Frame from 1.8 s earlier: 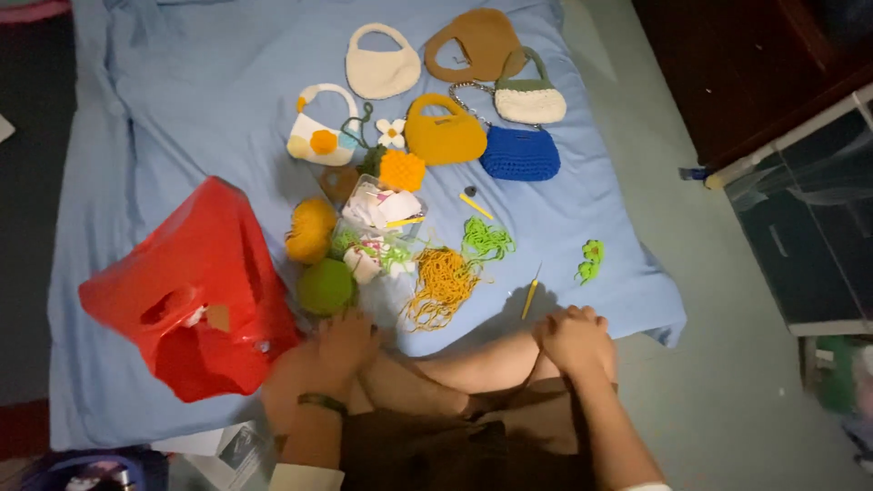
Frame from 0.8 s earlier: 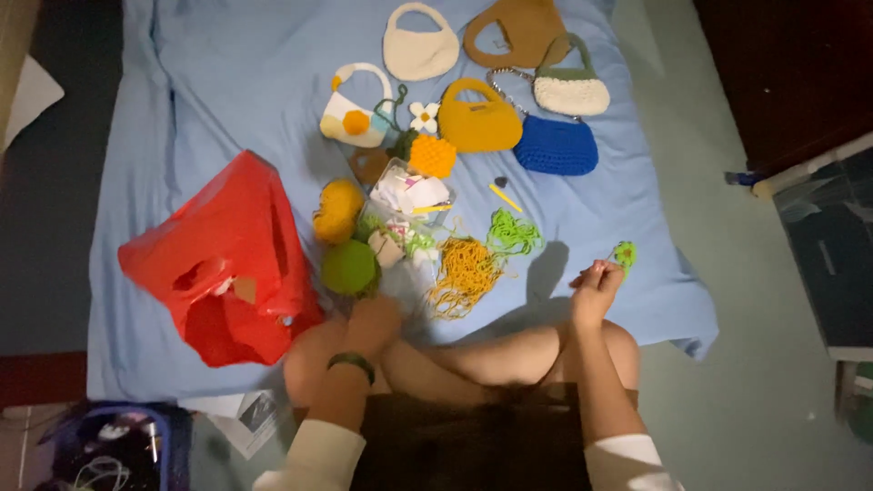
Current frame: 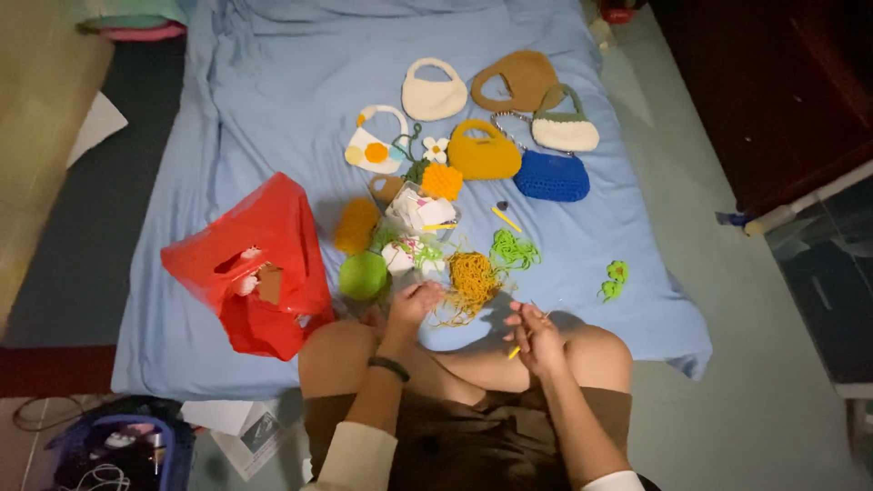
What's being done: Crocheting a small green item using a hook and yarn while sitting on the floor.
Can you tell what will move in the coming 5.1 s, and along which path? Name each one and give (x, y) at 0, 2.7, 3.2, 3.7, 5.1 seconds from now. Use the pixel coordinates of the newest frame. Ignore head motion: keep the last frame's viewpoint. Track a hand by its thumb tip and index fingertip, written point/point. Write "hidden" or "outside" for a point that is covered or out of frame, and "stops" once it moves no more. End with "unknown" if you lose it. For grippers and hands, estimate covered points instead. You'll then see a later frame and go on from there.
yellow-handled metal crochet hook: (520, 345) hidden (767, 242) (540, 288) hidden
loose bundle of mustard yarn: (471, 282) (462, 289) (464, 284) (465, 300) (463, 298)
left hand: (429, 287)/(435, 286) (43, 184)/(59, 177) (307, 178)/(306, 169) (459, 251)/(481, 255) (409, 297)/(394, 314)

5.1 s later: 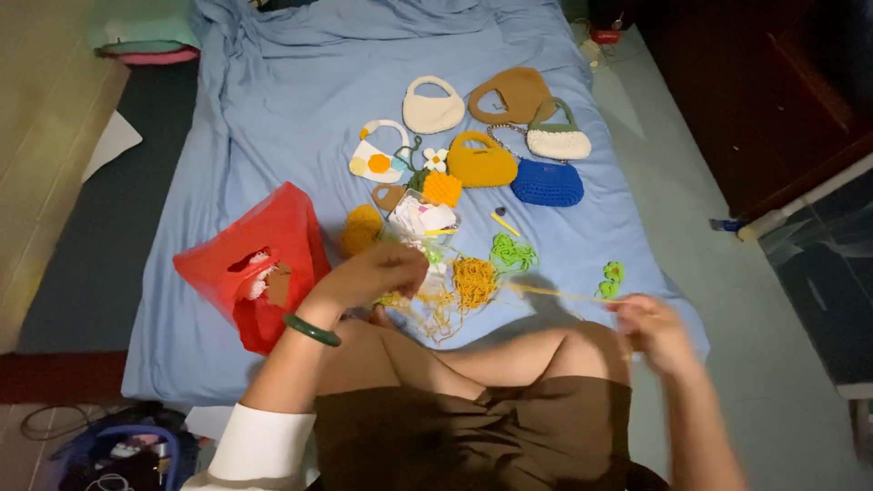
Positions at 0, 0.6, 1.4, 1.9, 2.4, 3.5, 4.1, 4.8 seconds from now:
loose bundle of mustard yarn: (469, 285) (472, 281) (474, 276) (467, 279) (472, 256) (479, 285) stops
short green yarn scrap: hidden hidden hidden hidden hidden hidden (461, 201) (588, 275)
left hand: (419, 274)/(405, 290) (369, 270)/(367, 269) (434, 308)/(438, 308) (364, 259)/(369, 244) (489, 305)/(497, 280) (378, 258)/(385, 253) stops
right hand: (625, 308)/(615, 306) outside/(868, 307) (853, 309)/(843, 307) unknown

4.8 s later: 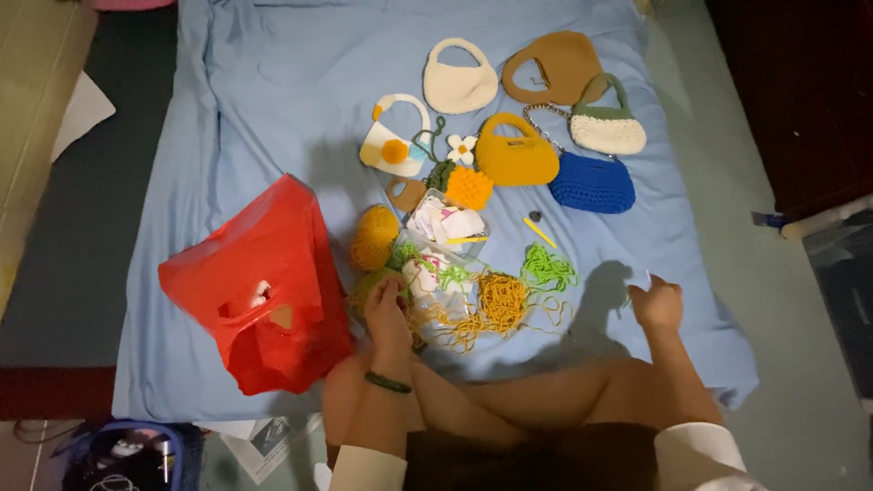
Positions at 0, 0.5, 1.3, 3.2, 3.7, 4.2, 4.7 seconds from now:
yellow-handled metal crochet hook: hidden (475, 289) (530, 295) hidden (686, 474) outside (644, 489)
small green crochet piece with trailing yarn: (452, 276) (452, 276) (461, 267) (471, 282) (666, 485) outside (561, 458)
left hand: (390, 282)/(397, 278) (391, 284)/(398, 281) (439, 285)/(443, 282) (441, 295)/(441, 279) (458, 356)/(458, 347) outside (536, 444)/(543, 455)
right hand: (629, 288)/(643, 279) (456, 294)/(475, 285) (502, 271)/(503, 280) outside (647, 429)/(630, 418) outside (658, 446)/(624, 442)

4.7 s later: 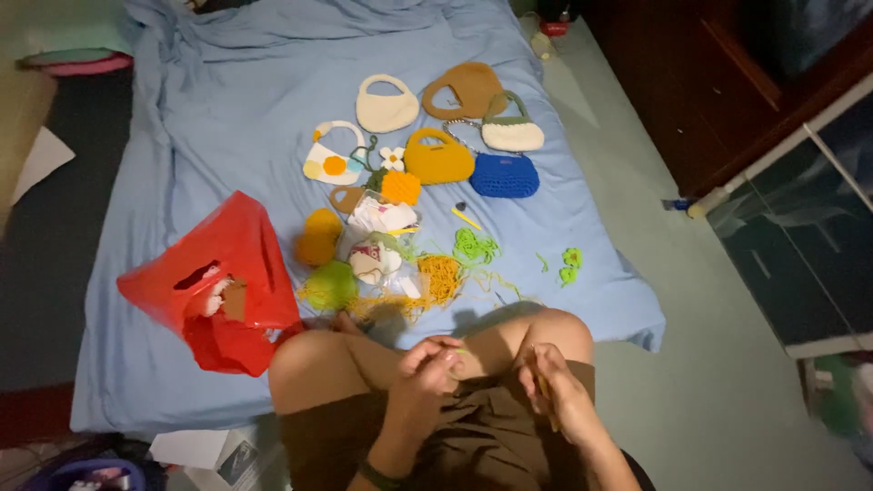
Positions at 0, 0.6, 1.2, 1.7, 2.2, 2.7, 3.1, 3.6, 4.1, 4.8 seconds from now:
yellow-handled metal crochet hook: (544, 391) (504, 396) (524, 384) (494, 401) (502, 379) (477, 378) (481, 376) (493, 400) (493, 403) (486, 381)
small green crochet piece with trailing yarn: (460, 353) (478, 347) (480, 374) (464, 372) (471, 376) (461, 354) stops
left hand: (448, 358)/(454, 366) (485, 393)/(493, 371) (469, 380)/(465, 384) (458, 378)/(464, 372) (469, 389)/(474, 391) (456, 367)/(461, 363) (452, 360)/(455, 360) (459, 358)/(465, 355) stops
right hand: (548, 352)/(529, 360) (486, 375)/(480, 375) (498, 376)/(492, 367) (472, 397)/(465, 390) (477, 374)/(474, 367) (481, 387)/(467, 346) (487, 382)/(469, 353) (489, 375)/(480, 348) (489, 376)/(473, 346) (491, 382)/(477, 348)

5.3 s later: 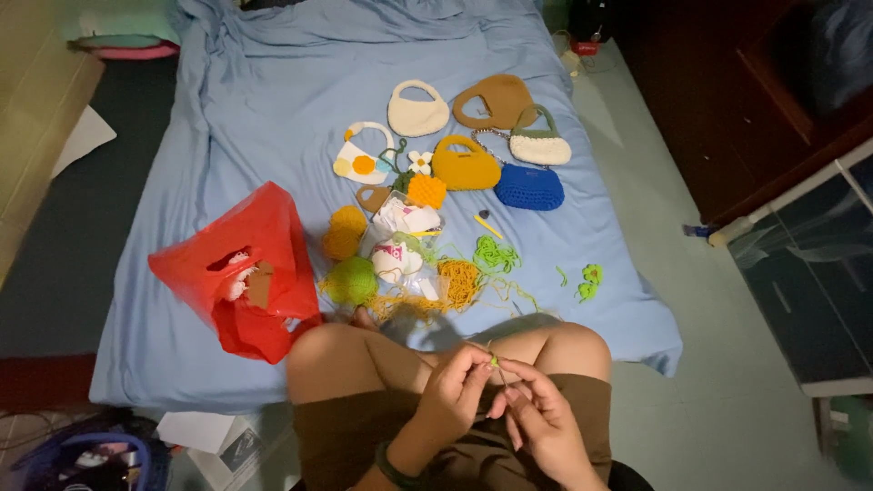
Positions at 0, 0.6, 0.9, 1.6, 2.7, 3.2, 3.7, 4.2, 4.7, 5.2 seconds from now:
yellow-handled metal crochet hook: (509, 389) (513, 398) (516, 405) (521, 405) (513, 379) (547, 358) (537, 354) (525, 350) (522, 354) (530, 386)
small green crochet piece with trailing yarn: (494, 361) (499, 368) (495, 374) (493, 372) (490, 349) (493, 359) (500, 337) (483, 334) (496, 343) (485, 334)
left hand: (487, 368)/(491, 368) (493, 376)/(497, 375) (484, 373)/(486, 373) (485, 370)/(490, 372) (483, 361)/(487, 354) (477, 365)/(480, 363) (497, 354)/(506, 333) (481, 347)/(496, 337) (492, 355)/(497, 345) (476, 348)/(489, 345)
right hand: (512, 394)/(501, 363) (510, 396)/(508, 365) (516, 396)/(501, 373) (519, 397)/(501, 366) (513, 388)/(509, 352) (524, 358)/(519, 359) (513, 337)/(509, 333) (498, 347)/(489, 346) (509, 355)/(506, 355) (544, 339)/(513, 314)

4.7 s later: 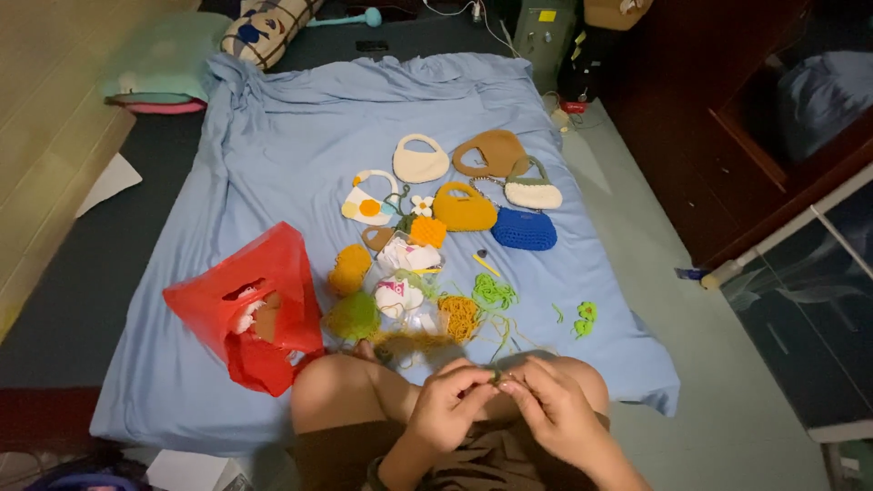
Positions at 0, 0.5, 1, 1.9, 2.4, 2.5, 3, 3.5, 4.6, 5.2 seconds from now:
yellow-handled metal crochet hook: (521, 387) (529, 420) (538, 453) (521, 417) (524, 408) (525, 403) (532, 413) (551, 432) (545, 416) (549, 412)
small green crochet piece with trailing yarn: (496, 378) (486, 371) (484, 373) (498, 383) (501, 388) (502, 388) (506, 395) (509, 390) (516, 389) (525, 394)
left hand: (492, 391)/(497, 380) (477, 384)/(490, 382) (477, 377)/(487, 391) (493, 390)/(496, 394) (500, 392)/(494, 409) (499, 394)/(494, 408) (497, 389)/(496, 407) (505, 399)/(501, 402) (504, 389)/(504, 407) (520, 400)/(529, 392)
right hand: (508, 388)/(506, 389) (542, 374)/(512, 350) (518, 422)/(507, 367) (513, 412)/(505, 382) (520, 419)/(507, 390) (532, 423)/(514, 389) (540, 414)/(514, 388) (537, 418)/(516, 392) (539, 413)/(535, 371) (542, 413)/(525, 389)

